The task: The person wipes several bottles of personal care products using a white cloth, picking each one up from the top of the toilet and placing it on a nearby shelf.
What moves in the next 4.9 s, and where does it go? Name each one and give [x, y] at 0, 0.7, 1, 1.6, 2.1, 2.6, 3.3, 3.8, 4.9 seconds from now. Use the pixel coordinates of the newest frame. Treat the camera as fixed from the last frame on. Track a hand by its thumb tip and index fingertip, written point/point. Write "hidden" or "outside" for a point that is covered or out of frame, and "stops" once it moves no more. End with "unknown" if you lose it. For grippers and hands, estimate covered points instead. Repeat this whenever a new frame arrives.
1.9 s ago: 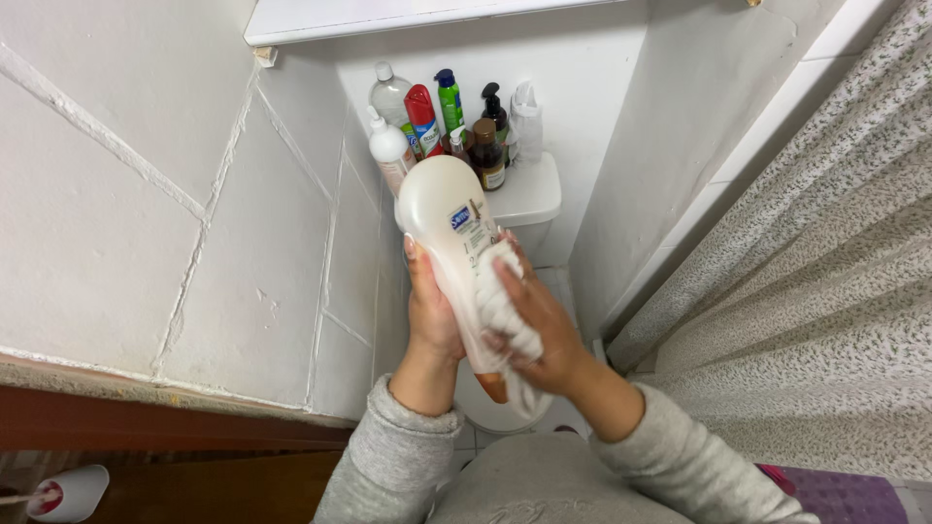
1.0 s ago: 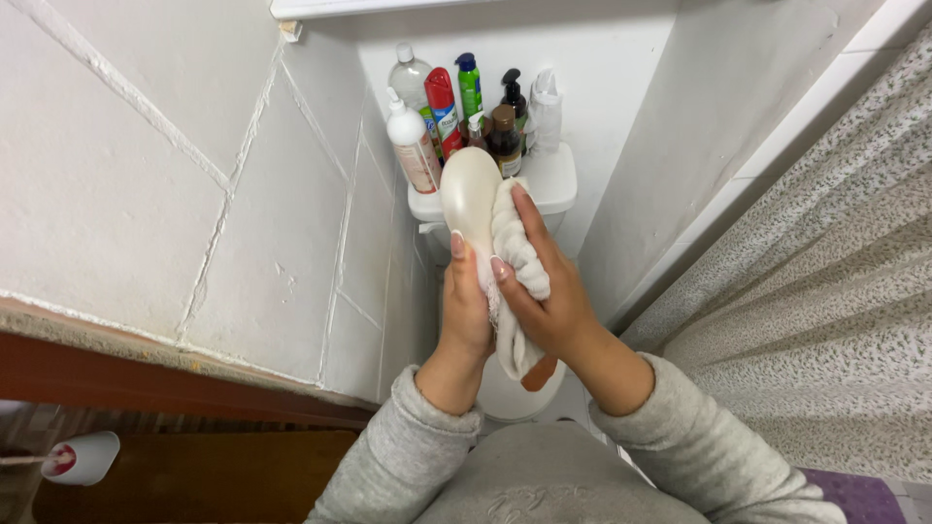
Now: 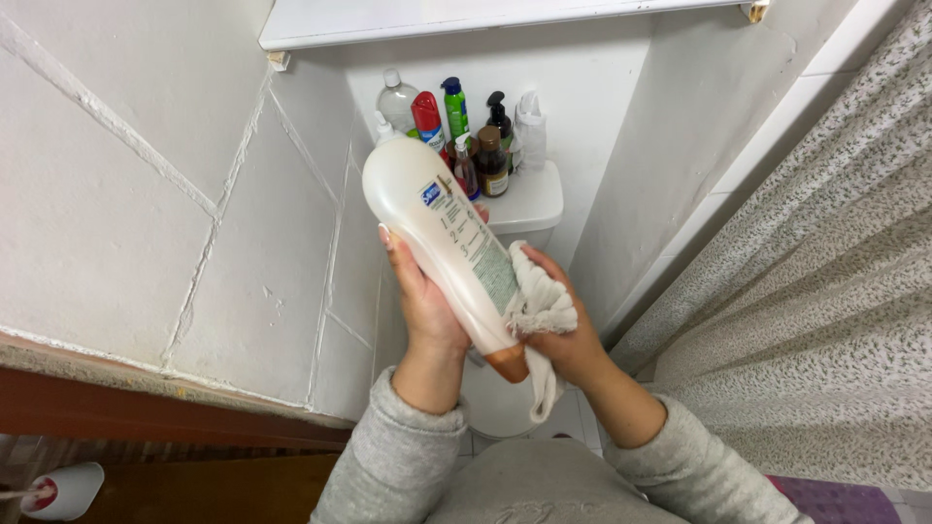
cream shampoo bottle with orange cap: [451, 250] [470, 213] [475, 202] [488, 220] [476, 220] [465, 207] [468, 230] [463, 222] [536, 201]
white cloth: [540, 309] [527, 289] [489, 306] [536, 253] [515, 277] [485, 301] [546, 295] [504, 306] [532, 264]
left hand: [383, 240]/[439, 193] [460, 262]/[505, 229] [461, 260]/[493, 227] [478, 267]/[498, 230] [469, 274]/[490, 231] [446, 261]/[485, 231] [440, 246]/[496, 223] [434, 245]/[506, 222] [516, 286]/[512, 239]
right hand: [514, 334]/[527, 251] [515, 317]/[513, 224] [485, 349]/[487, 274] [514, 267]/[545, 182] [495, 301]/[528, 203] [478, 336]/[493, 259] [520, 297]/[553, 256] [488, 312]/[509, 274] [511, 272]/[527, 205]

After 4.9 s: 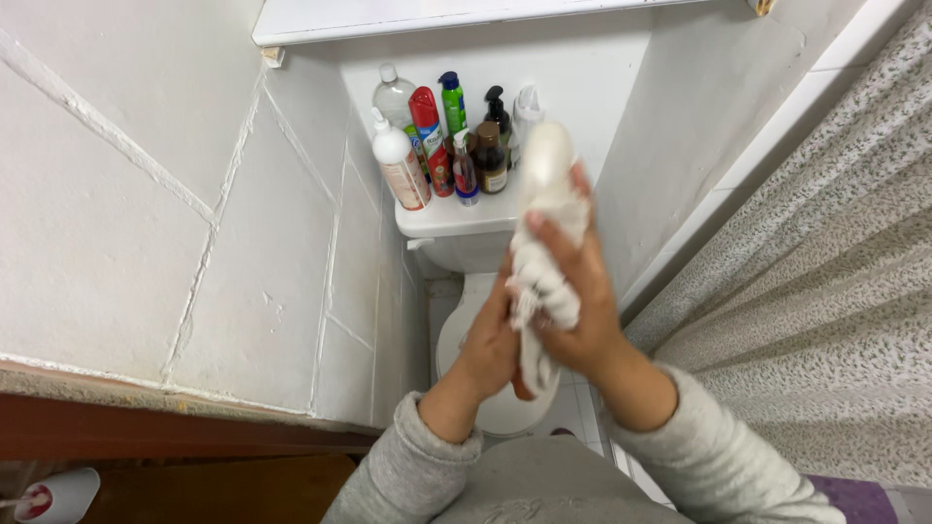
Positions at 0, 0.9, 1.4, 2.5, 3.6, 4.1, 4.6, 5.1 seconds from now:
cream shampoo bottle with orange cap: [545, 211] [557, 204] [637, 59] outside outside hidden hidden hidden
white cloth: [540, 277] [591, 251] [717, 197] [821, 61] [694, 125] [535, 266] [559, 304] [577, 321]
left hand: [523, 296]/[517, 246] [546, 274]/[539, 220] [613, 122]/[573, 76] outside outside [444, 275]/[444, 265] [483, 333]/[480, 321] [500, 320]/[510, 304]
right hand: [519, 284]/[536, 215] [552, 273]/[566, 236] [640, 223]/[710, 143] [775, 81]/[845, 8] [683, 143]/[698, 89] [525, 269]/[529, 235] [552, 302]/[558, 277] [571, 329]/[573, 306]

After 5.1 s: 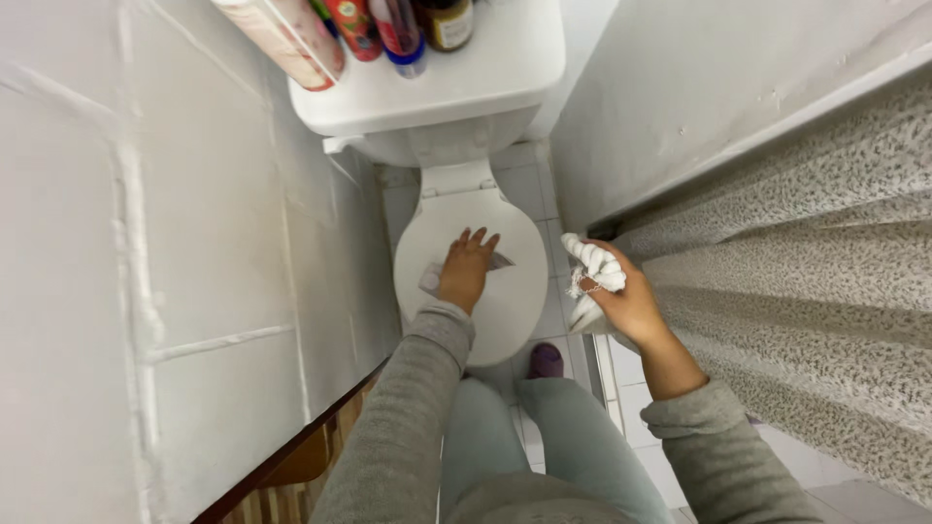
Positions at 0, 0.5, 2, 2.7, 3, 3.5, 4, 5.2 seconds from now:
white cloth: [593, 274] [613, 279] outside [610, 503] outside outside outside [780, 504]
pink Bioplastia tube: [498, 262] [495, 264] outside outside hidden outside outside outside
left hand: [482, 257]/[494, 234] [470, 268]/[476, 266] [472, 491]/[453, 319] [491, 501]/[515, 333] outside/[417, 432] [430, 489]/[425, 346] [398, 460]/[451, 332] [680, 519]/[682, 373]
right hand: [584, 286]/[587, 250] [603, 284]/[605, 254] outside unknown

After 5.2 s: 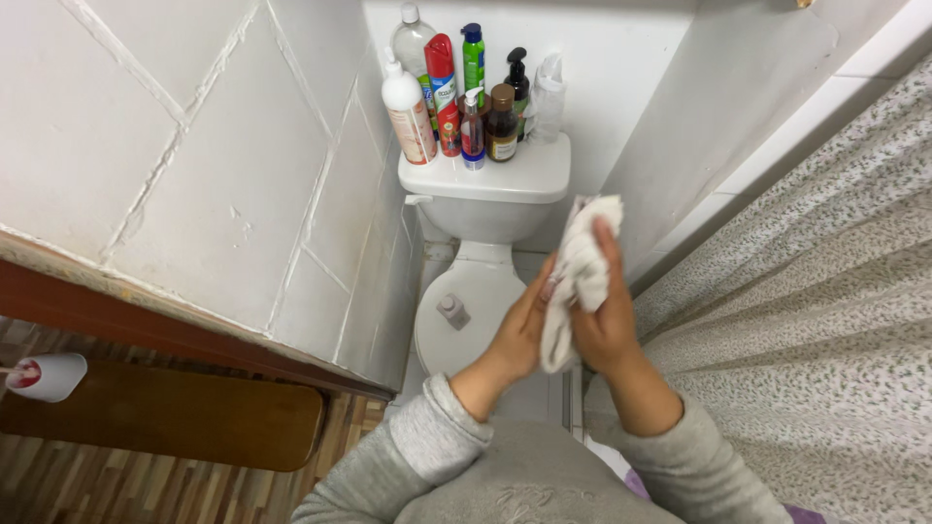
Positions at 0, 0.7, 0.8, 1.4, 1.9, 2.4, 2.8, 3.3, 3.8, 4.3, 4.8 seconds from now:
white cloth: [580, 269] [607, 303] [591, 320] [579, 286] [495, 293] [430, 275] [395, 303] [389, 286] [444, 264] [349, 290] [376, 285]
pink Bioplastia tube: [568, 240] [595, 260] [586, 254] [567, 250] [487, 257] [427, 256] [384, 256] [389, 249] [385, 273] [386, 228] [418, 224]
left hand: [547, 281]/[563, 248] [580, 304]/[582, 263] [561, 294]/[570, 259] [551, 308]/[552, 263] [470, 312]/[480, 272] [419, 319]/[431, 283] [362, 311]/[389, 266] [369, 305]/[391, 269] [393, 328]/[360, 264] [347, 284]/[407, 264] [373, 295]/[430, 267]
right hand: [573, 283]/[589, 229] [604, 309]/[630, 255] [578, 340]/[607, 282] [564, 300]/[588, 244] [478, 302]/[492, 256] [406, 291]/[438, 232] [375, 320]/[401, 255] [368, 302]/[403, 239] [420, 242]/[429, 223] [354, 323]/[361, 259] [375, 315]/[387, 250]

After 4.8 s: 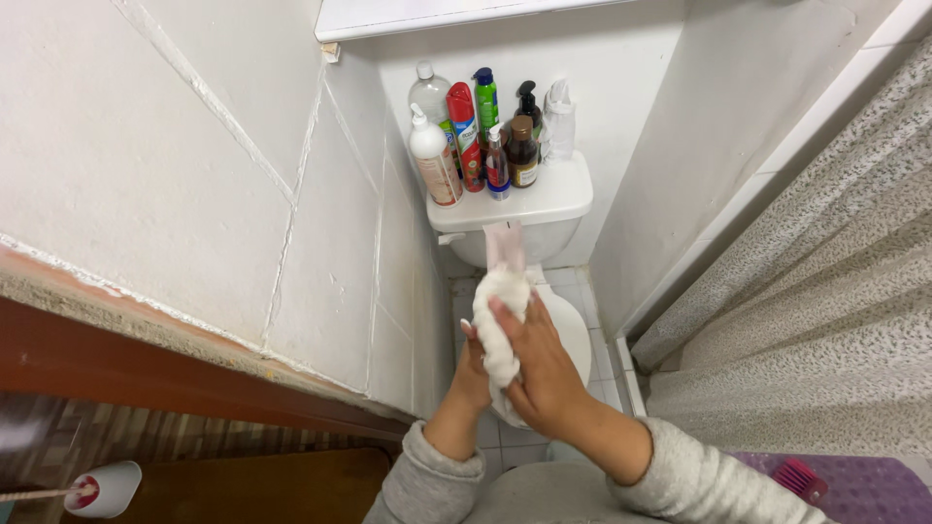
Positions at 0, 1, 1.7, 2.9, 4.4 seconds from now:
white cloth: [498, 320] [638, 202] [667, 181] [695, 162] [648, 216]
pink Bioplastia tube: [504, 256] [591, 239] [615, 217] [618, 258] [609, 214]
left hand: [479, 331]/[516, 295] [618, 297]/[603, 257] [615, 258]/[589, 222] [597, 291]/[576, 250] [577, 250]/[571, 225]
right hand: [499, 348]/[506, 285] [617, 214]/[655, 169] [643, 192]/[692, 146] [680, 187]/[712, 147] [648, 212]/[629, 200]

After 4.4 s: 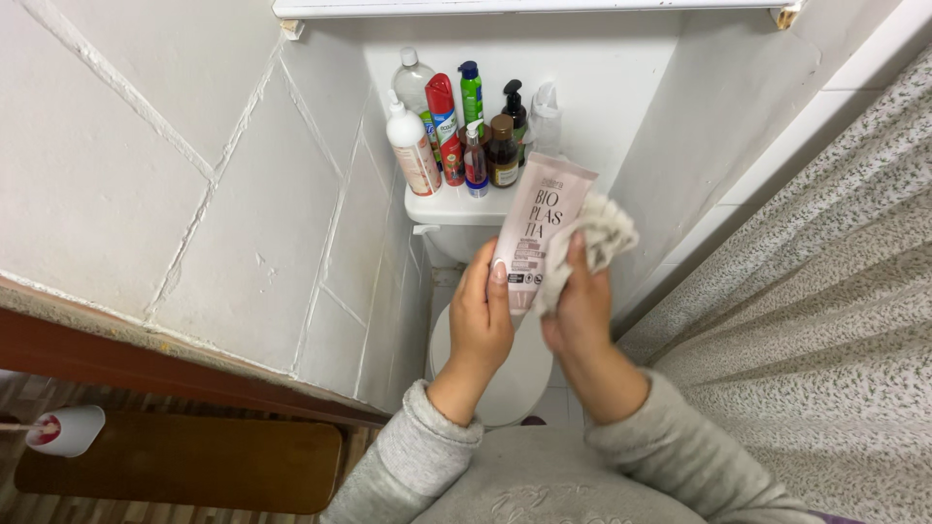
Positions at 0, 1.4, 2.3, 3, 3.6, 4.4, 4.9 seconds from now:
white cloth: [590, 237] [539, 257] [551, 266] [545, 252] [581, 228] [503, 227] [457, 264]
pink Bioplastia tube: [536, 233] [472, 203] [456, 224] [492, 223] [522, 267] [483, 321] [458, 336]
left hand: [498, 266]/[501, 239] [474, 252]/[480, 235] [495, 261]/[496, 234] [515, 284]/[509, 249] [506, 293]/[519, 271] [442, 331]/[479, 289] [453, 366]/[450, 318]
right hand: [587, 234]/[576, 219] [519, 281]/[523, 251] [539, 275]/[551, 239] [535, 268]/[537, 248] [557, 247]/[577, 215] [511, 256]/[498, 229] [455, 280]/[468, 239]

